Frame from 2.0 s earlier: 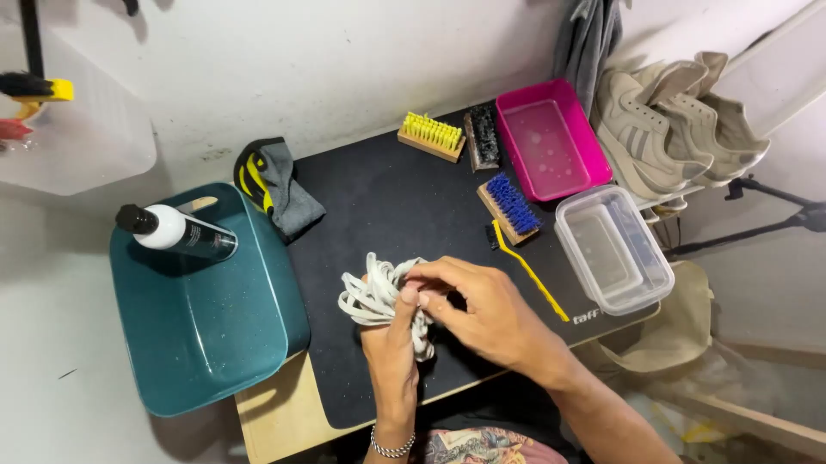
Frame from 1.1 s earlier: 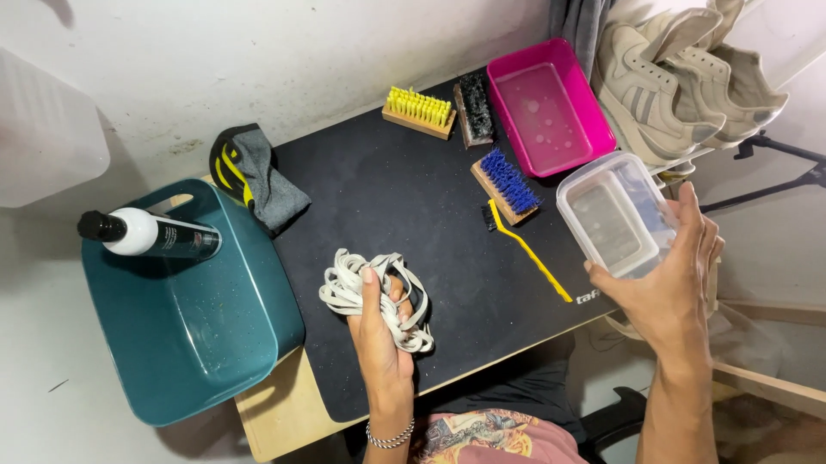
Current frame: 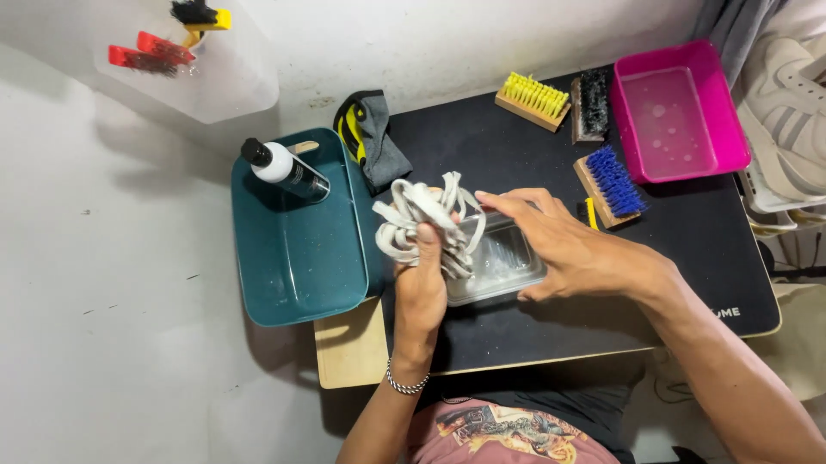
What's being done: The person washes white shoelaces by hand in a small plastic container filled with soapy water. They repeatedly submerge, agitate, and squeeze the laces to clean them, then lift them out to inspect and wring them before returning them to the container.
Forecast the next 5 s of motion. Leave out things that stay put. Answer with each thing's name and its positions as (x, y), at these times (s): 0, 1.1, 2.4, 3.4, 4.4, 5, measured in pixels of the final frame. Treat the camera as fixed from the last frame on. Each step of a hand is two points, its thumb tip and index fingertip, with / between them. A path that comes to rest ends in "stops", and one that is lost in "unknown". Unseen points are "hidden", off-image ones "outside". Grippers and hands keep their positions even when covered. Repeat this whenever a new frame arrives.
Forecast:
bunch of white shoelaces: (429, 226) (502, 232) (485, 262) (480, 266) (486, 252) (485, 266)
left hand: (428, 226)/(454, 214) (494, 258)/(490, 213) (452, 257)/(461, 252) (466, 269)/(466, 250) (494, 279)/(464, 247) (463, 258)/(466, 260)
right hand: (504, 303)/(480, 193) (526, 217)/(521, 216) (516, 258)/(472, 235) (495, 259)/(494, 241) (506, 261)/(505, 235) (500, 264)/(495, 242)

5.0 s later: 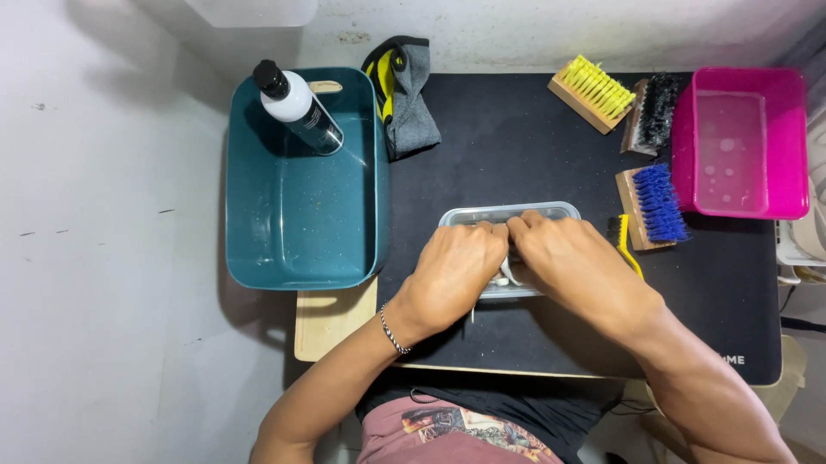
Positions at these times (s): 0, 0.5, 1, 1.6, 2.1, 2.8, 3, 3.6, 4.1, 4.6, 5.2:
bunch of white shoelaces: (505, 268) (519, 241) (499, 262) (511, 253) (512, 250) (526, 247) (525, 249) (525, 240) (538, 232) (533, 233) (557, 229)
left hand: (481, 254)/(485, 258) (506, 247)/(519, 211) (479, 244)/(492, 231) (464, 245)/(503, 205) (455, 233)/(493, 217) (517, 262)/(513, 236) (515, 245)/(497, 252) (519, 224)/(518, 225) (543, 262)/(544, 276) (522, 238)/(518, 246) (541, 249)/(551, 206)
right hand: (521, 269)/(522, 244) (554, 243)/(516, 209) (531, 248)/(502, 240) (511, 266)/(514, 239) (541, 239)/(518, 232) (537, 262)/(529, 235) (535, 251)/(537, 245) (549, 253)/(552, 266) (753, 210)/(689, 242) (529, 255)/(517, 222) (562, 242)/(552, 237)

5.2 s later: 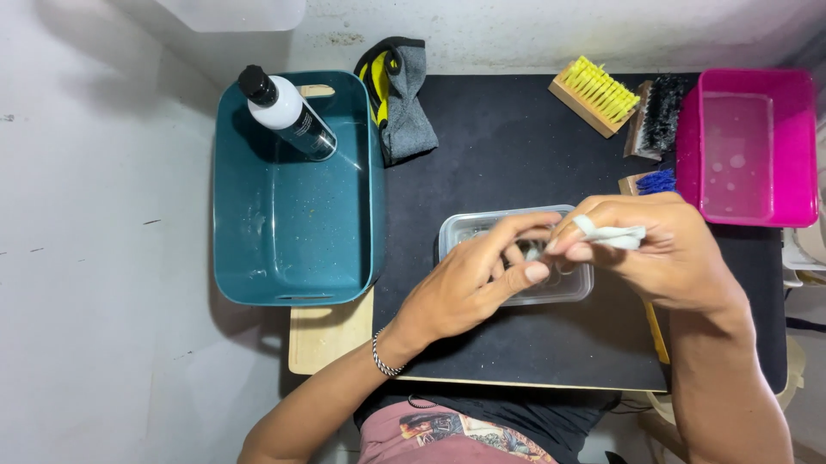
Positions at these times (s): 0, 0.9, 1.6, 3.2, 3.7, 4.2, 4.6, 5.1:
bunch of white shoelaces: (561, 245) (536, 253) (535, 244) (537, 251) (527, 249) (540, 257) (525, 252) (524, 249)
left hand: (545, 267)/(555, 219) (533, 265)/(532, 255) (521, 259)/(518, 262) (522, 286)/(507, 295) (517, 278)/(509, 283) (524, 258)/(533, 265) (520, 245)/(505, 229) (520, 249)/(513, 237)
right hand: (567, 260)/(556, 253) (535, 270)/(542, 277) (553, 246)/(554, 278) outside unknown

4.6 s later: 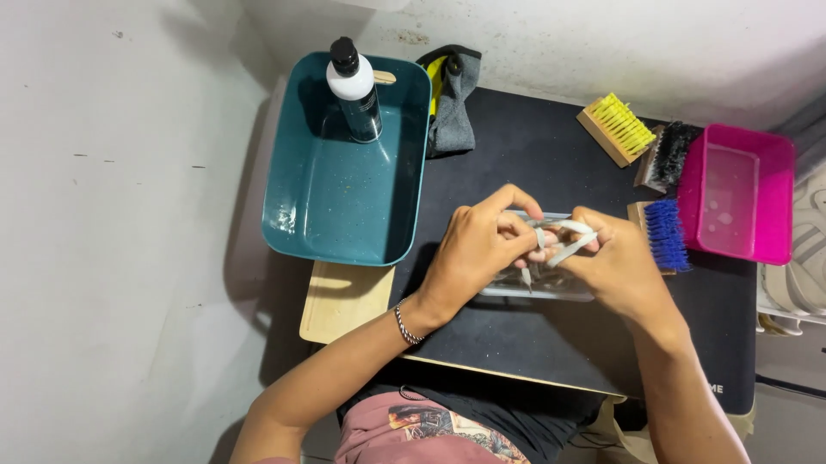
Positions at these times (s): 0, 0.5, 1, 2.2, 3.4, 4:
bunch of white shoelaces: (549, 249) (546, 247) (558, 246) (583, 249) (537, 258) (549, 247)
left hand: (548, 240)/(537, 224) (547, 244)/(543, 232) (537, 266)/(535, 259) (542, 268)/(540, 261) (530, 278)/(531, 237) (542, 277)/(544, 220)
right hand: (534, 256)/(581, 262) (541, 260)/(591, 257) (572, 224)/(584, 235) (656, 234)/(677, 248) (555, 265)/(557, 253) (563, 248)/(565, 248)

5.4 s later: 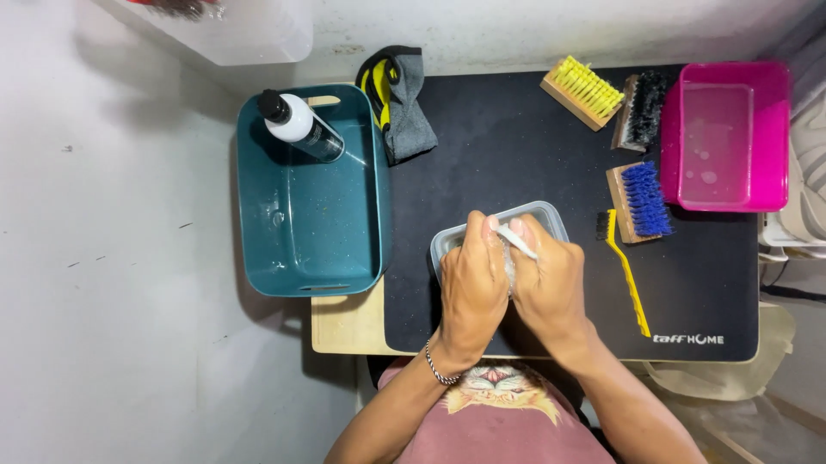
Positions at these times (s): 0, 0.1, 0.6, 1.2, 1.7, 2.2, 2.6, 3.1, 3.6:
bunch of white shoelaces: (511, 251) (510, 252) (503, 264) (502, 259) (502, 256) (497, 262) (504, 268) (487, 267) (524, 286)
left hand: (489, 226)/(493, 240) (487, 222)/(491, 240) (485, 242)/(490, 263) (476, 236)/(473, 255) (472, 243)/(478, 238) (487, 293)/(481, 265) (504, 286)/(505, 230) (463, 273)/(474, 247) (494, 276)/(503, 272)
right hand: (518, 224)/(519, 258) (517, 229)/(519, 264) (512, 223)/(512, 262) (522, 253)/(514, 245) (504, 267)/(515, 257) (538, 262)/(538, 265) (529, 290)/(523, 281) (555, 255)/(544, 261) (657, 278)/(624, 293)

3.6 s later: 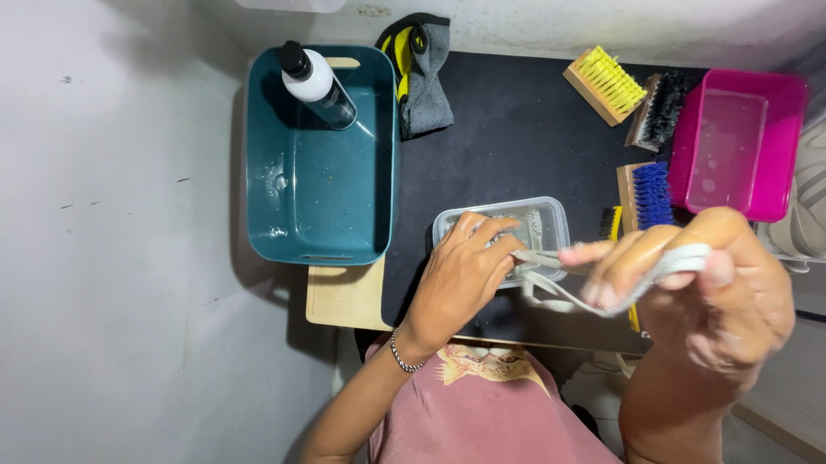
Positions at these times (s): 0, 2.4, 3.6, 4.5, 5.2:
bunch of white shoelaces: (549, 268) (512, 256) (510, 246) (514, 252) (522, 252)
left hand: (511, 258)/(520, 255) (500, 263)/(515, 261) (479, 262)/(485, 251) (472, 254)/(469, 265) (481, 259)/(482, 239)

